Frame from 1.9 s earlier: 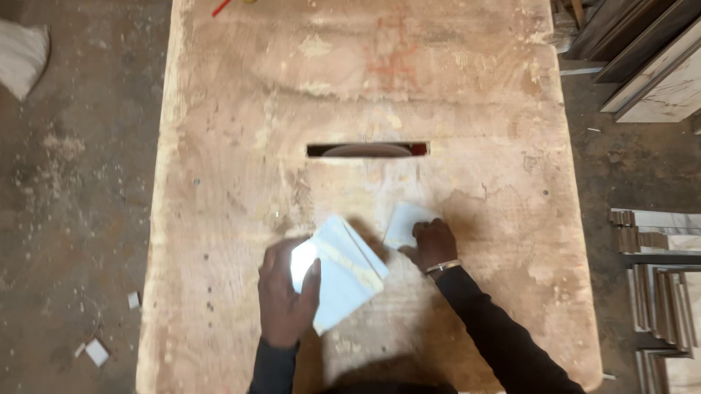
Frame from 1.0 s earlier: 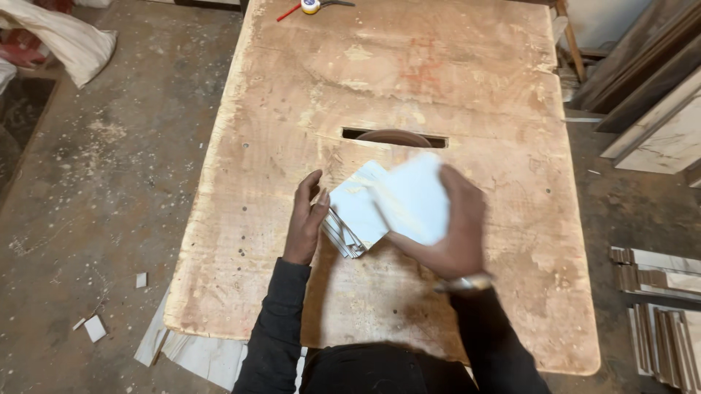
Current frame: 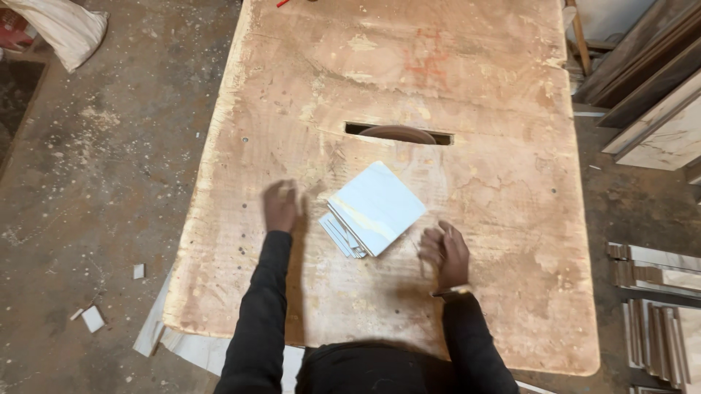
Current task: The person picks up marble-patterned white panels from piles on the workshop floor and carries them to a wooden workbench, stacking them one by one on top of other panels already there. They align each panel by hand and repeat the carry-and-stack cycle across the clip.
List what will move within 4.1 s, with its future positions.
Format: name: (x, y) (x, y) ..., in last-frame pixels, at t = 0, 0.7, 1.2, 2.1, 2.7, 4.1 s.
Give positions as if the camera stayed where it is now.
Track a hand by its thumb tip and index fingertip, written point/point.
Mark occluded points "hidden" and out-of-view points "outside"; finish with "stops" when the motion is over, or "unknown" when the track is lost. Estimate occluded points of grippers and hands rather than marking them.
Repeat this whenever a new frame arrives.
stack of small square white tiles: (359, 224) (359, 224) (359, 224) (374, 229) (364, 255) outside
few small square white tiles: (377, 207) (377, 207) (377, 207) (388, 219) (369, 253) outside
left hand: (293, 181)/(287, 177) (204, 185)/(211, 183) (196, 179)/(200, 182) (361, 192)/(364, 190) (319, 235)/(321, 227) outside
right hand: (443, 230)/(445, 215) (457, 273)/(454, 268) (433, 265)/(436, 259) (389, 228)/(374, 227) (377, 234)/(360, 235) (21, 346)/(24, 365)

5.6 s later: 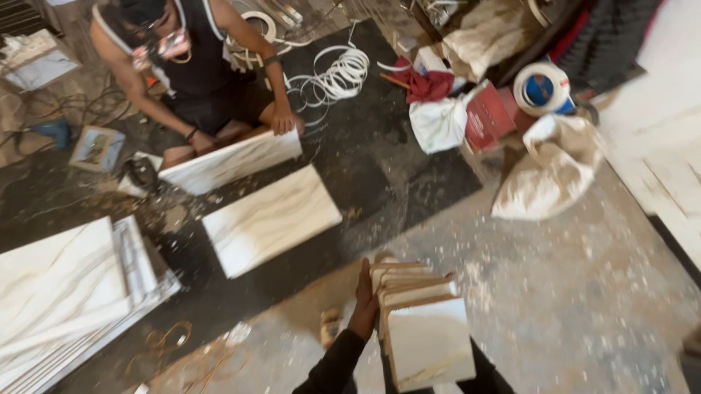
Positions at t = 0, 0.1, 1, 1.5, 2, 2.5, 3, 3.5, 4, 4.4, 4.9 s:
stack of small square white tiles: (423, 326) (417, 301) (393, 219) (387, 214) (387, 214) hidden hidden hidden hidden hidden hidden
few small square white tiles: (432, 344) (424, 312) (394, 215) (390, 210) (390, 210) hidden hidden hidden hidden hidden hidden
left hand: (381, 288)/(365, 261) (382, 262)/(366, 243) (373, 193)/(371, 194) (374, 263)/(386, 254) outside outside unknown
right hand: (452, 314)/(428, 312) (447, 290)/(427, 292) (403, 188)/(390, 195) (427, 242)/(417, 246) outside outside unknown

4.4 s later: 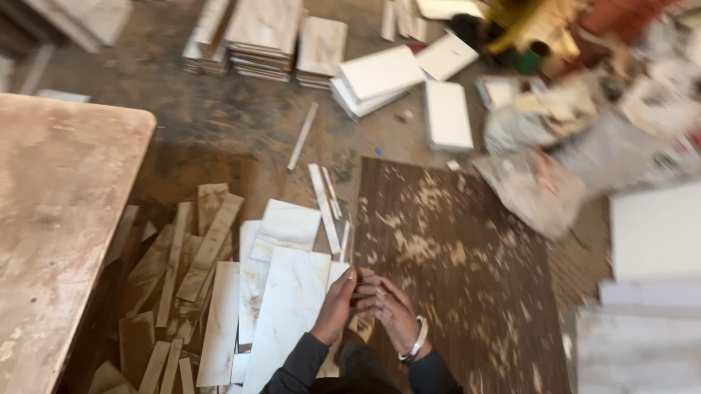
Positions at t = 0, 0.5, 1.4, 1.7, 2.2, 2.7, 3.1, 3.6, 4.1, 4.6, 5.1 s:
grey-veined marble panels: (265, 20) (265, 20) (265, 20) (265, 20) (265, 20) (265, 20) (269, 33) (267, 36) (266, 46) (256, 25) (212, 7)
left hand: (351, 270)/(371, 276) (373, 178)/(377, 173) (318, 33)/(320, 37) outside/(284, 2) (246, 1)/(250, 15) (236, 12)/(223, 17) (244, 31)/(230, 34) (246, 45)/(234, 47) (241, 45)/(241, 60) (232, 28)/(233, 48) (188, 15)/(194, 39)
right hand: (380, 287)/(366, 276) (381, 200)/(372, 187) (330, 43)/(321, 48) (296, 7)/(291, 13) outside/(278, 2) (263, 16)/(280, 22) (267, 41)/(289, 52) (266, 52)/(286, 62) (276, 56)/(282, 74) (272, 25)/(273, 39) (258, 12)/(261, 25)

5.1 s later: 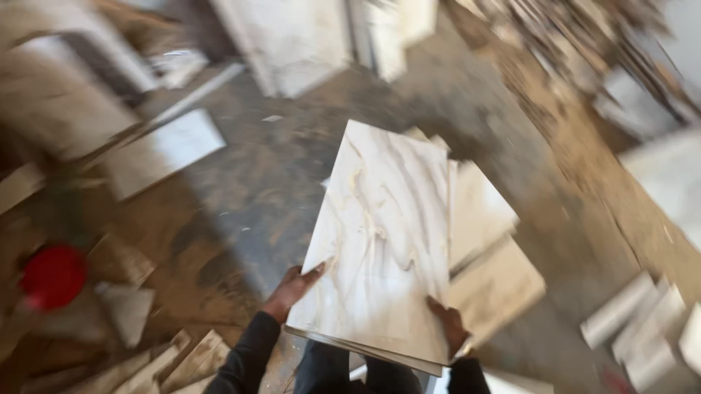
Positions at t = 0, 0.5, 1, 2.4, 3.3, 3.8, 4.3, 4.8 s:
grey-veined marble panels: (381, 241) (122, 197) outside outside outside stops
white thin-veined marble panels: (476, 208) (476, 208) (476, 208) (476, 208) (476, 208) (476, 208) (476, 208) (435, 248)
left hand: (323, 271)/(318, 274) (83, 323)/(110, 303) outside outside (62, 165)/(63, 158) (293, 244)/(293, 232) (391, 266)/(384, 238) (404, 248)/(390, 223)
right hand: (429, 299)/(420, 302) (274, 201)/(273, 201) outside outside (185, 153)/(202, 143) (368, 334)/(365, 331) (423, 302)/(426, 312) (423, 272)/(425, 284)

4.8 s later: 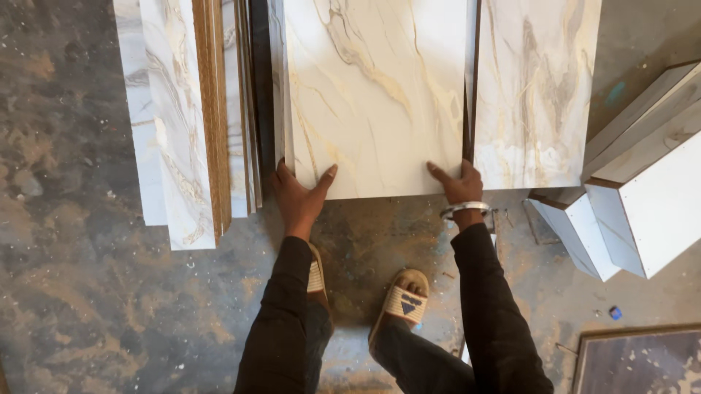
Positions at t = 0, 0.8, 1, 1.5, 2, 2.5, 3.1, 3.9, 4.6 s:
white thin-veined marble panels: (375, 71) (365, 100) (369, 112) (349, 291) hidden hidden hidden hidden hidden
left hand: (343, 154)/(278, 139) (316, 179)/(305, 173) (317, 200)/(304, 198) outside unknown
right hand: (413, 148)/(432, 154) (411, 179)/(433, 185) (415, 200)/(427, 194) (463, 359)/(449, 337) unknown

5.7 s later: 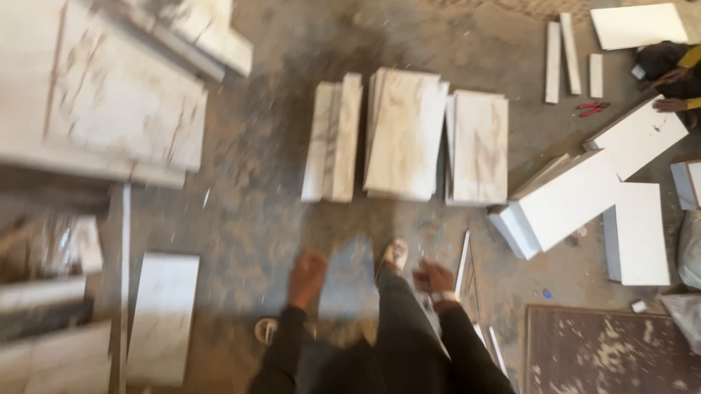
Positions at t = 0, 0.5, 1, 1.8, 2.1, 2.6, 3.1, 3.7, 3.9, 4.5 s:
gold-veined marble panels: (403, 134) (403, 134) (408, 139) (405, 159) (407, 162) (420, 185) (413, 260) outside outside outside
left hand: (323, 256)/(319, 253) (401, 194)/(385, 187) (387, 169)/(366, 169) (376, 191)/(370, 193) (382, 189)/(377, 190) (375, 199)/(381, 205) (369, 299)/(377, 294) outside outside outside
right hand: (425, 257)/(418, 261) (435, 194)/(440, 198) (411, 173)/(437, 173) (420, 200)/(418, 206) (424, 192)/(422, 197) (448, 210)/(446, 215) (470, 240)/(465, 244) (200, 273)/(204, 268) outside/(47, 387) outside

